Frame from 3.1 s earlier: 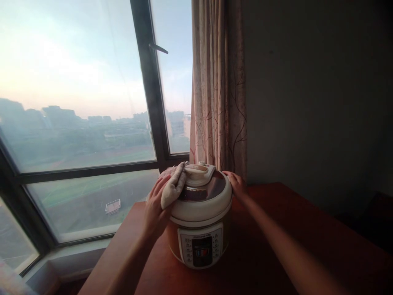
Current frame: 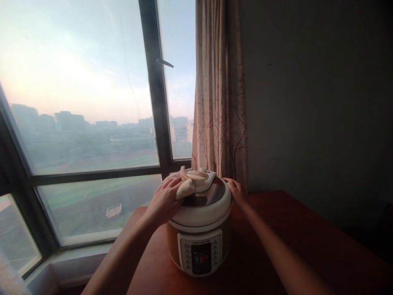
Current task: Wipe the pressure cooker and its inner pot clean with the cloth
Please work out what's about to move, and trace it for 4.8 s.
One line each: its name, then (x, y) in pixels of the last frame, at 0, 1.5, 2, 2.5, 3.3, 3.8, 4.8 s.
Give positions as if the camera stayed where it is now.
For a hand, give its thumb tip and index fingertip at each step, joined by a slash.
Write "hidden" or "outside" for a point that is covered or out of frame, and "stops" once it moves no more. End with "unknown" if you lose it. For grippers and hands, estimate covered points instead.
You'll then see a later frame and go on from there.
cream patterned cloth: (184, 186) (220, 169) (210, 170) (199, 170) (196, 169) (171, 175) (172, 197)
left hand: (184, 196)/(191, 182) (217, 176)/(215, 173) unknown

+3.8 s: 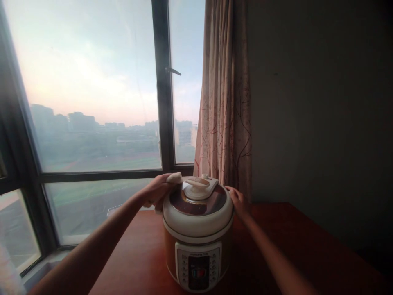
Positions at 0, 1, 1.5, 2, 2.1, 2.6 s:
cream patterned cloth: (173, 180) (172, 204) (182, 175) (179, 179) (178, 181) (172, 205)
left hand: (178, 183)/(180, 181) (174, 213)/(179, 189) (189, 176)/(187, 177) (182, 183)/(184, 181) (180, 186)/(182, 182) (176, 221)/(176, 196)

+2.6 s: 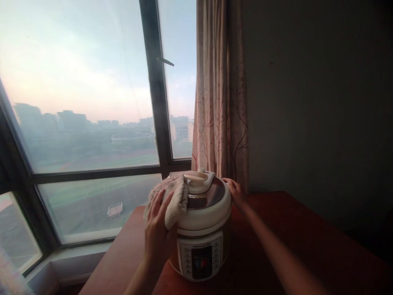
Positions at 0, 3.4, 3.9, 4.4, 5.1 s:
cream patterned cloth: (171, 199) (225, 186) (236, 190) (240, 232) (227, 183)
left hand: (175, 215)/(174, 191) (158, 200)/(161, 192) stops
right hand: (228, 180)/(220, 180) (221, 194)/(220, 180) (236, 182)/(231, 187) (243, 223)/(240, 217) (220, 177)/(221, 179)

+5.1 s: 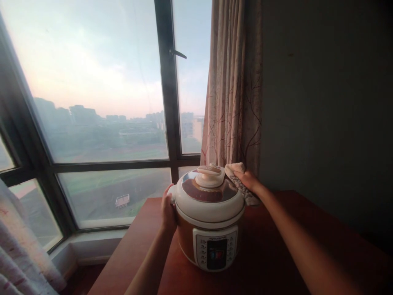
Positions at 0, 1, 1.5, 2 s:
cream patterned cloth: (239, 179) (267, 209) (254, 206) (253, 223)
right hand: (232, 172)/(233, 174) (264, 191)/(262, 196) (253, 197)/(247, 195) (249, 229)/(249, 217)

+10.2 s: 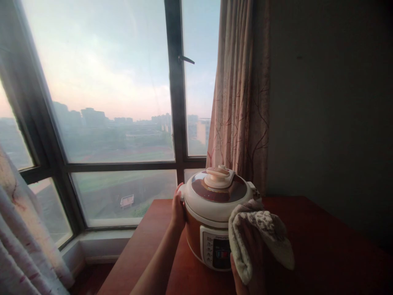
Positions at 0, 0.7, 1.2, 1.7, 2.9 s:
cream patterned cloth: (255, 235) (256, 234) (257, 233) (263, 223) (253, 262)

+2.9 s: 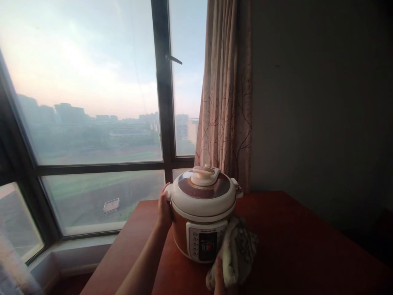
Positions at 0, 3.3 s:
cream patterned cloth: (235, 253) (224, 224)
right hand: (214, 262)/(231, 246) (218, 240)/(216, 221)

